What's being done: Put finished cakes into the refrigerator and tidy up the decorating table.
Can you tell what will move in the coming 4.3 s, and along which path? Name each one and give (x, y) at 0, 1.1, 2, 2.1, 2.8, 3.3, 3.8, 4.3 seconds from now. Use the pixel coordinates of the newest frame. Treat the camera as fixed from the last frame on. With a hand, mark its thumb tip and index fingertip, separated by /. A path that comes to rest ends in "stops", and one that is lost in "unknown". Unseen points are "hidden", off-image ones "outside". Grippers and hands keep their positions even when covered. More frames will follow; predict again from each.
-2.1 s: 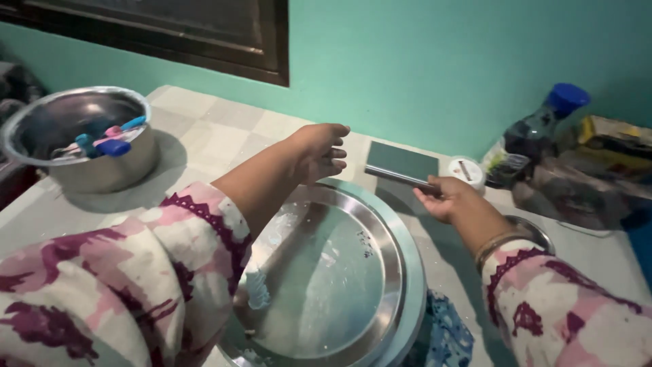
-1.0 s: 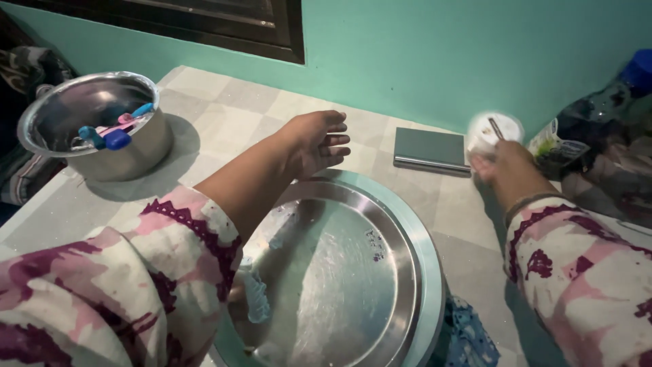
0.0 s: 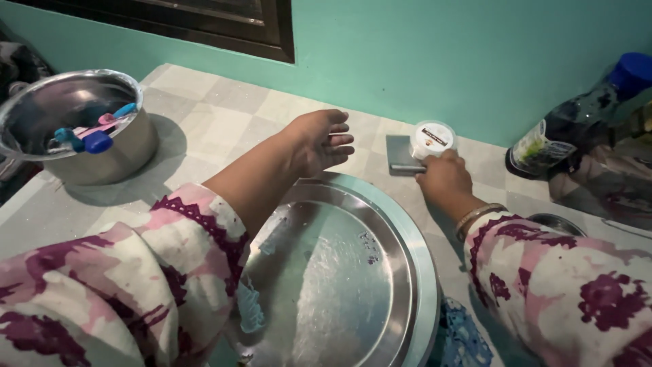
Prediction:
flat dark gray rectangular case: (410, 157) (446, 147) stops
small steel bowl: (555, 226) (555, 226) (505, 199) (482, 180) outside outside outside outside
pink silicone pastry brush: hidden hidden (510, 208) (493, 188) (209, 162) (10, 155) outside outside
left hand: (342, 116)/(346, 129) (363, 122)/(368, 136) (339, 133)/(345, 148) (334, 131)/(343, 147) (125, 139)/(174, 162) outside/(24, 138) outside outside
right hand: (417, 180)/(423, 165) (527, 192)/(537, 187) (538, 212)/(535, 213) (522, 194)/(518, 193) (235, 141)/(234, 137) (24, 154)/(54, 153) outside (6, 46)/(21, 51)

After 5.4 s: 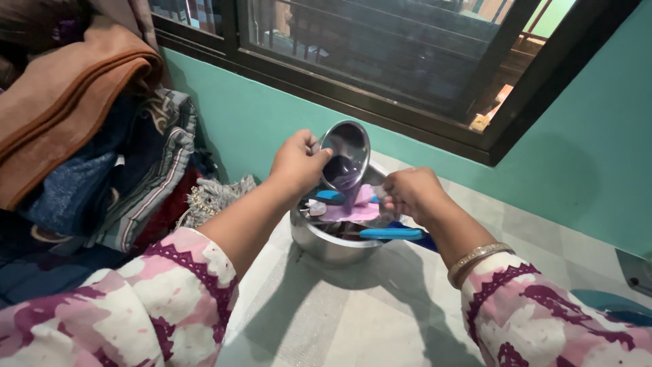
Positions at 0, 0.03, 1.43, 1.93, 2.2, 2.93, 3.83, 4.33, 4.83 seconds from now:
small steel bowl: (344, 155) (345, 155) (331, 171) (353, 172) (364, 163) (418, 166) (319, 185) stops
pink silicone pastry brush: (373, 192) (373, 191) (369, 172) (368, 183) (374, 176) (426, 183) (324, 183) stops
left hand: (329, 152)/(316, 156) (330, 152)/(316, 155) (316, 164)/(303, 162) (331, 166)/(331, 173) (339, 153)/(342, 165) (283, 164)/(270, 156) (289, 182)/(279, 169) (412, 173)/(403, 151) (606, 320)/(578, 295)
right hand: (385, 182)/(384, 186) (386, 182)/(386, 186) (388, 172)/(386, 171) (386, 169)/(388, 173) (390, 166)/(392, 175) (445, 176)/(443, 185) (357, 173)/(360, 179) (436, 158)/(432, 170) outside

